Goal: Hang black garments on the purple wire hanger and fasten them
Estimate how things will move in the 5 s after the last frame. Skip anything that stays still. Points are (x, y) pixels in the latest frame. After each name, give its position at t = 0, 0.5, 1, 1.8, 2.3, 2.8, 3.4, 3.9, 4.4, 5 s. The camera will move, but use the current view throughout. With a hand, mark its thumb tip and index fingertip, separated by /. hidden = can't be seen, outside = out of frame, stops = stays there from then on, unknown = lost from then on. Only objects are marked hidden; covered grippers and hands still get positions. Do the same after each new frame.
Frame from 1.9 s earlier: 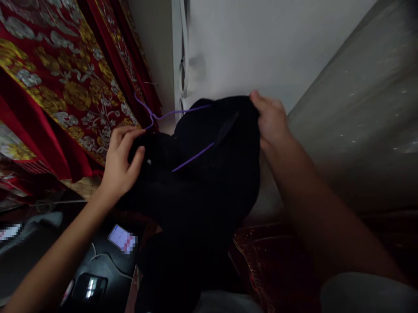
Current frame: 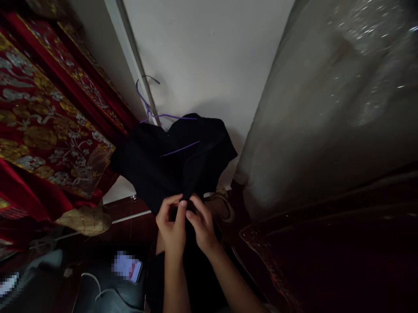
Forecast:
black garment: (180, 170) (179, 173) (182, 167) (183, 185) (186, 175) (189, 181) (174, 208) (184, 186) (191, 184) (181, 187)
left hand: (182, 202)/(180, 198) (187, 203)/(185, 202) (179, 181)/(184, 182) (154, 136)/(156, 138) (174, 169)/(176, 172) (143, 160)/(143, 161) (171, 188)/(169, 180) (162, 195)/(159, 203) (143, 184)/(142, 182) (137, 146)/(137, 139)
right hand: (185, 208)/(181, 199) (187, 209)/(180, 202) (191, 202)/(186, 205) (158, 137)/(161, 135) (197, 76)/(194, 89) (227, 137)/(230, 140) (156, 200)/(151, 187) (176, 148)/(175, 149) unknown

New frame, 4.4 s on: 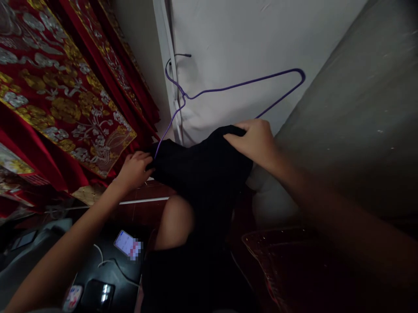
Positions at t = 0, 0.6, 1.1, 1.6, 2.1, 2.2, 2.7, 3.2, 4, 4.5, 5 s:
black garment: (206, 178) (196, 180) (210, 164) (197, 160) (193, 162) (192, 164) (200, 168) (198, 157) (199, 213) (194, 208) (207, 201)
purple wire hanger: (187, 98) (180, 102) (176, 101) (181, 102) (178, 100) (175, 102) (178, 104) (154, 105) (161, 163) (159, 159) (160, 153)
left hand: (155, 171)/(154, 169) (156, 130)/(157, 123) (145, 125)/(146, 140) (151, 146)/(149, 154) (136, 139)/(137, 144) (142, 133)/(143, 136) (150, 130)/(154, 130) (145, 126)/(147, 121) (151, 160)/(155, 164) (145, 165)/(152, 163) (148, 163)/(156, 161)

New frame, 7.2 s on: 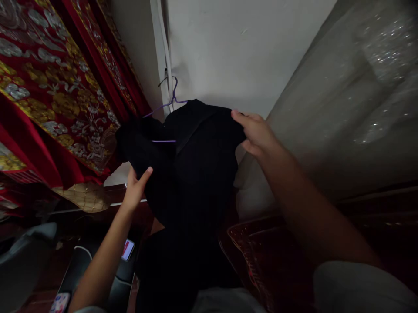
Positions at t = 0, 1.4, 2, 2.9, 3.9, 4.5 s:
black garment: (189, 170) (163, 172) (188, 162) (174, 164) (181, 175) (172, 173)
right hand: (230, 110)/(229, 119) (181, 184)/(185, 196) (181, 199)/(186, 199) (191, 106)/(188, 108) (185, 132)/(176, 128) (187, 159)/(183, 162)

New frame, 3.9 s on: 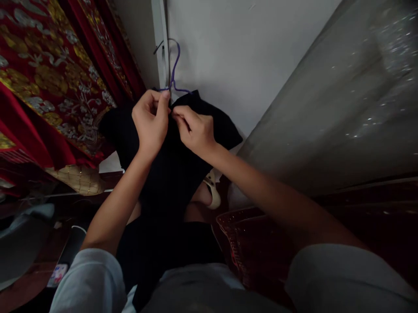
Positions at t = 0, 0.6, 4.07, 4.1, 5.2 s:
black garment: (171, 161) (164, 159) (179, 162) (174, 170) (181, 150)
purple wire hanger: (172, 88) (172, 88) (138, 100) (142, 106) (163, 85)
left hand: (171, 89)/(168, 108) (111, 120)/(113, 137) (164, 107)/(168, 119) (164, 118)/(167, 126) (162, 165)/(168, 151)
right hand: (177, 117)/(169, 113) (180, 146)/(176, 149) unknown

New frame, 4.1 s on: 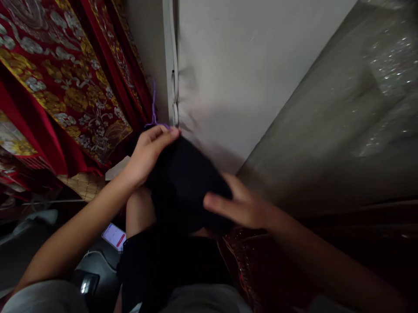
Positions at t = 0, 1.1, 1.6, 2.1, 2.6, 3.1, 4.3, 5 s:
black garment: (183, 183) (188, 162) (183, 161) (186, 158) (188, 156) (183, 158) (183, 166) (184, 170)
purple wire hanger: (155, 123) (173, 105) stops
left hand: (175, 134)/(177, 141) (168, 176)/(174, 163) (183, 180)/(185, 184) (183, 191)/(185, 189) (185, 189)/(187, 184) (191, 187)/(193, 186) (178, 124)/(175, 127) (174, 123)/(173, 126)

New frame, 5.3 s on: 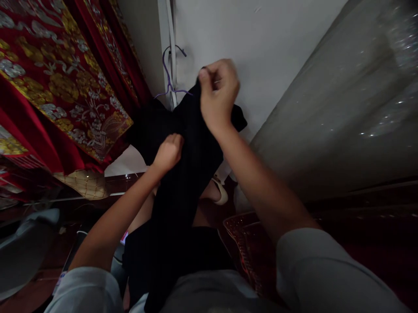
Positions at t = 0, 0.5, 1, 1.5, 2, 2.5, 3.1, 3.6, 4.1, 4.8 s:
black garment: (189, 156) (187, 159) (177, 166) (170, 197) (185, 168) (182, 167) (186, 157) (189, 153) (180, 148) (178, 133)
purple wire hanger: (171, 90) (171, 90) (171, 90) (171, 90) (171, 90) (171, 90) (171, 87) (169, 88) (171, 88) (147, 73)
left hand: (180, 143)/(183, 146) (169, 119)/(180, 102) (146, 126)/(146, 117) (164, 164)/(173, 164) (173, 190)/(172, 188) (146, 165)/(139, 173) (144, 115)/(151, 110) (146, 95)/(146, 98) (147, 106)/(147, 108) (135, 94)/(137, 94)

